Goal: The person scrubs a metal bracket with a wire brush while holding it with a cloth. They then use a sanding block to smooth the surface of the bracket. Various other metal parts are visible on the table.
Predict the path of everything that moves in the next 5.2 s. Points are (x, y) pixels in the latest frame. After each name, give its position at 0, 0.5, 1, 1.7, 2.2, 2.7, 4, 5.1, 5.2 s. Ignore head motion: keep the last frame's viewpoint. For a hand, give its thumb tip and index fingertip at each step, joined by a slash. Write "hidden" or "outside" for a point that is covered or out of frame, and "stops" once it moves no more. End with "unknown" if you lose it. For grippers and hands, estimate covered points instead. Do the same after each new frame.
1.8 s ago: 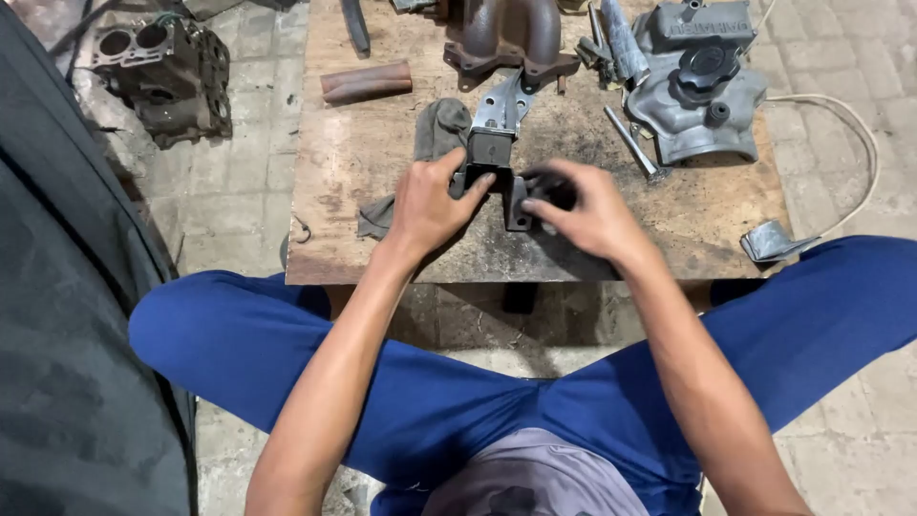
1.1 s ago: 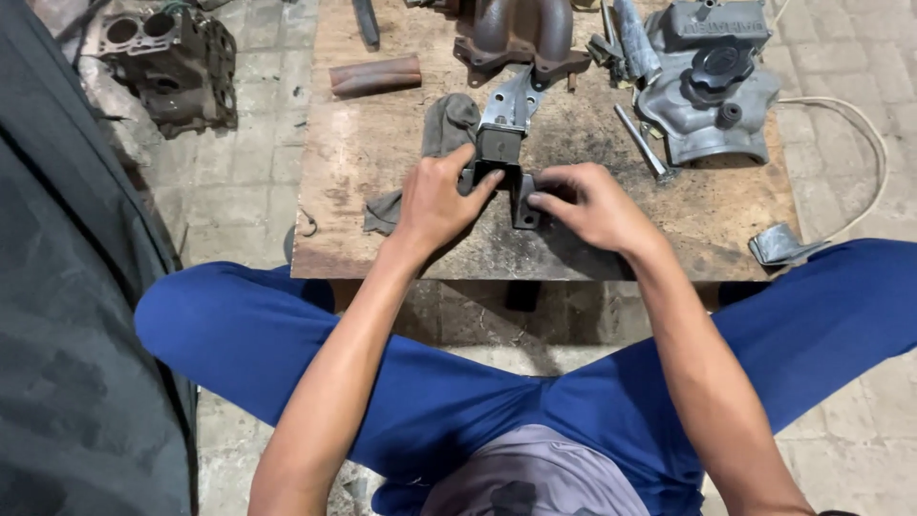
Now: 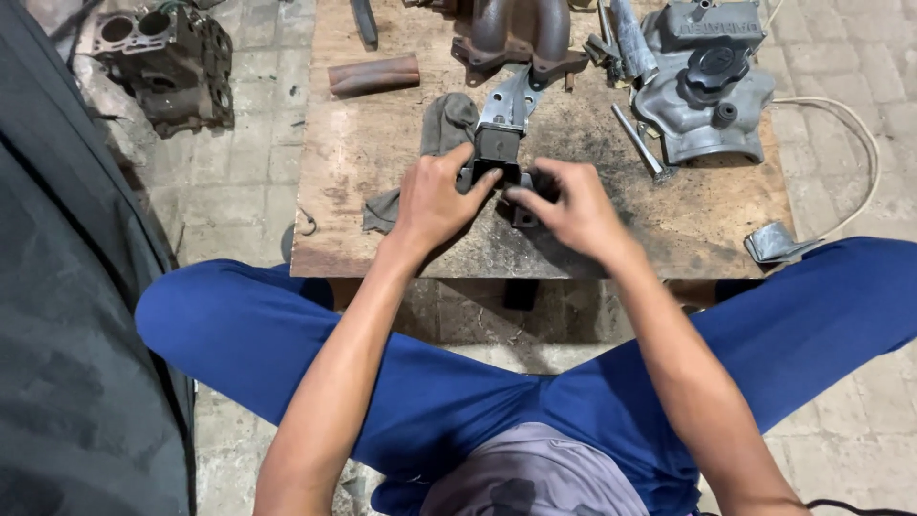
silver and black metal mount bracket: (499, 143) (498, 145) (497, 144) (501, 144) (497, 146) (498, 145) (507, 167) (519, 162) (513, 159)
small dark sanding block: (542, 186) (555, 184) (551, 189) (644, 165) (621, 201) (573, 237) (572, 233) (572, 234) (581, 231)
left hand: (497, 177)/(470, 175) (496, 176)/(471, 175) (497, 176)/(472, 174) (496, 180)/(467, 179) (482, 190)/(459, 159) (494, 188)/(460, 162) (493, 212)/(480, 199) (502, 192)/(483, 212) (498, 191)/(482, 214)
right hand: (510, 196)/(519, 189) (534, 199)/(537, 200) (524, 208)/(535, 198) (622, 180)/(618, 156) (611, 209)/(599, 193) (563, 247)/(563, 239) (562, 242)/(558, 229) (560, 244)/(557, 222) (563, 237)/(560, 219)

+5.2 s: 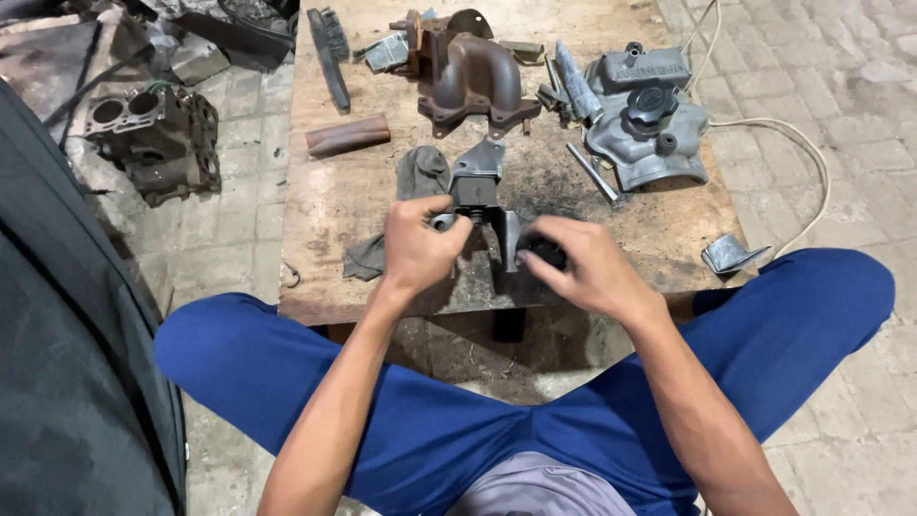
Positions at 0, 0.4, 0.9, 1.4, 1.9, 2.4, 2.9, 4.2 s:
silver and black metal mount bracket: (474, 192) (456, 199) (394, 157) (379, 135) (380, 140) (382, 144) (443, 219) (453, 206)
small dark sanding block: (545, 252) (556, 237) (550, 241) (540, 250) (539, 255) (540, 257) (566, 226) (547, 208)
left hand: (464, 222)/(451, 243) (446, 231)/(427, 254) (392, 191)/(385, 218) (374, 164)/(365, 188) (378, 164)/(368, 183) (376, 178)/(370, 203) (417, 239)/(394, 263) (425, 224)/(408, 210)
right hand: (529, 259)/(524, 243) (536, 245)/(534, 225) (534, 248)/(529, 226) (529, 258)/(522, 238) (527, 264)/(521, 246) (528, 264)/(521, 243) (544, 230)/(542, 201) (532, 213)/(528, 197)

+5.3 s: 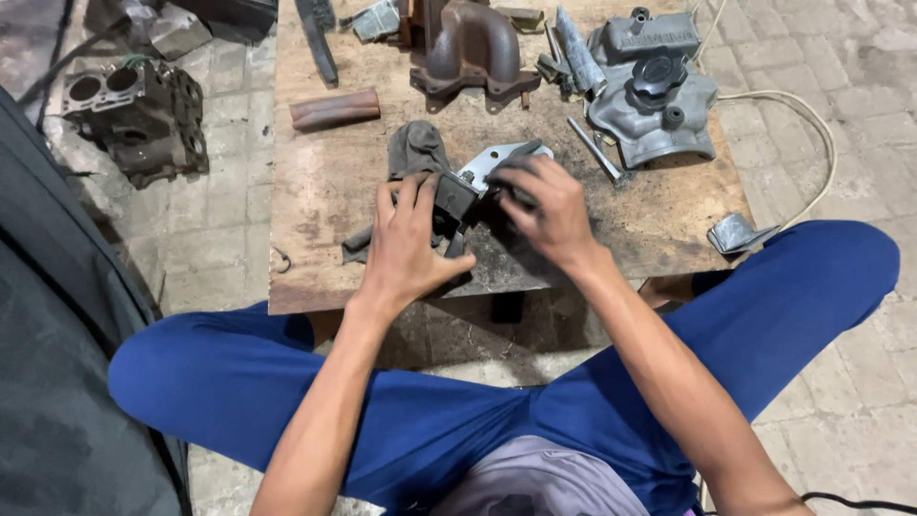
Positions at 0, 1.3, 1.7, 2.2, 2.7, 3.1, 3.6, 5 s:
small dark sanding block: (513, 192) (535, 186) (548, 185) (524, 200) (541, 189) (537, 185) (528, 188) (527, 191)
left hand: (468, 256)/(434, 179) (459, 261)/(439, 181) (458, 259)/(446, 182) (453, 261)/(446, 185) (460, 241)/(447, 183) stops
right hand: (496, 188)/(495, 175) (521, 191)/(516, 180) (535, 191)/(527, 176) (514, 207)/(513, 186) (526, 189)/(530, 178) (525, 190)/(529, 176) (513, 191)/(514, 180) (510, 194)/(513, 180)

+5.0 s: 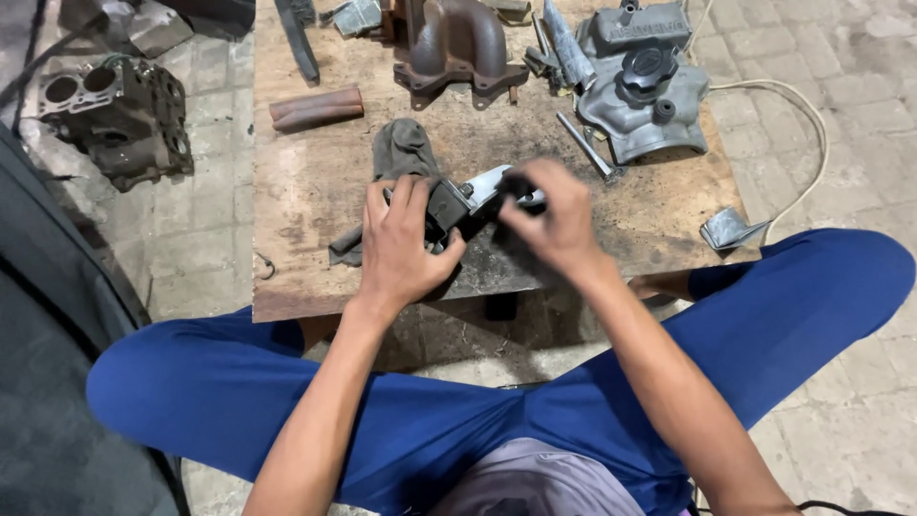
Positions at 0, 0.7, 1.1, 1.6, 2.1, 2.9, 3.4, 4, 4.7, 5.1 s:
small dark sanding block: (520, 189) (516, 206) (511, 209) (537, 182) (524, 196) (524, 196) (517, 207) (530, 189) (527, 193) (511, 216)
right hand: (503, 193)/(505, 179) (492, 206)/(494, 191) (488, 211)/(488, 194) (515, 181)/(513, 166) (506, 193)/(501, 176) (505, 194)/(501, 181) (492, 208)/(490, 195) (510, 186)/(509, 169) (510, 192)/(504, 178) (488, 215)/(486, 202)

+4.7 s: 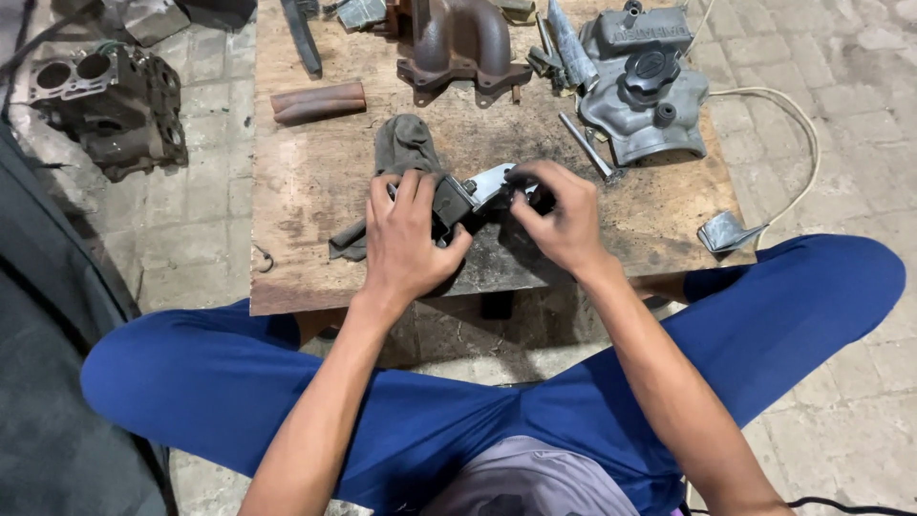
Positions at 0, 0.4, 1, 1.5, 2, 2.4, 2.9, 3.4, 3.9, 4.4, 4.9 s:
small dark sanding block: (532, 192) (516, 214) (531, 195) (519, 209) (525, 201) (532, 192) (527, 197) (505, 218) (514, 205) (539, 183) (514, 201)
left hand: (457, 234)/(439, 182) (460, 234)/(441, 183) (462, 232)/(441, 183) (469, 225)/(441, 183) (473, 223)/(441, 182) stops
right hand: (515, 190)/(509, 177) (493, 213)/(491, 200) (509, 189)/(508, 177) (493, 206)/(494, 194) (498, 198)/(501, 187) (509, 188)/(510, 178) (506, 192)/(507, 182) (482, 215)/(482, 201) (488, 201)/(492, 190) (516, 182)/(521, 172) (491, 203)/(494, 186)

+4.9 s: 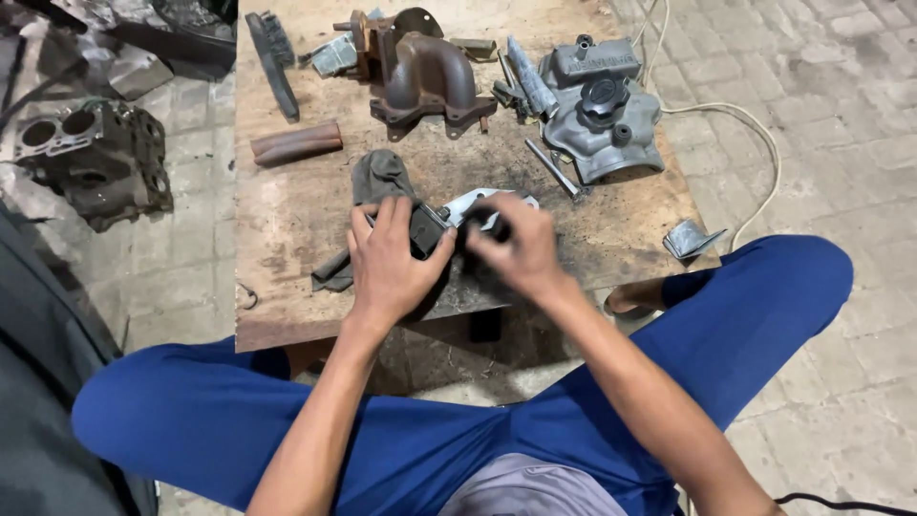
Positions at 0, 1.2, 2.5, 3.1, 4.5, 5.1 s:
small dark sanding block: (490, 222) (499, 221) (492, 226) (512, 217) (544, 187) (534, 188)
right hand: (469, 225)/(470, 209) (477, 220)/(478, 206) (471, 228)/(468, 205) (493, 212)/(493, 199) (524, 190)/(517, 177) (516, 203)/(526, 170)

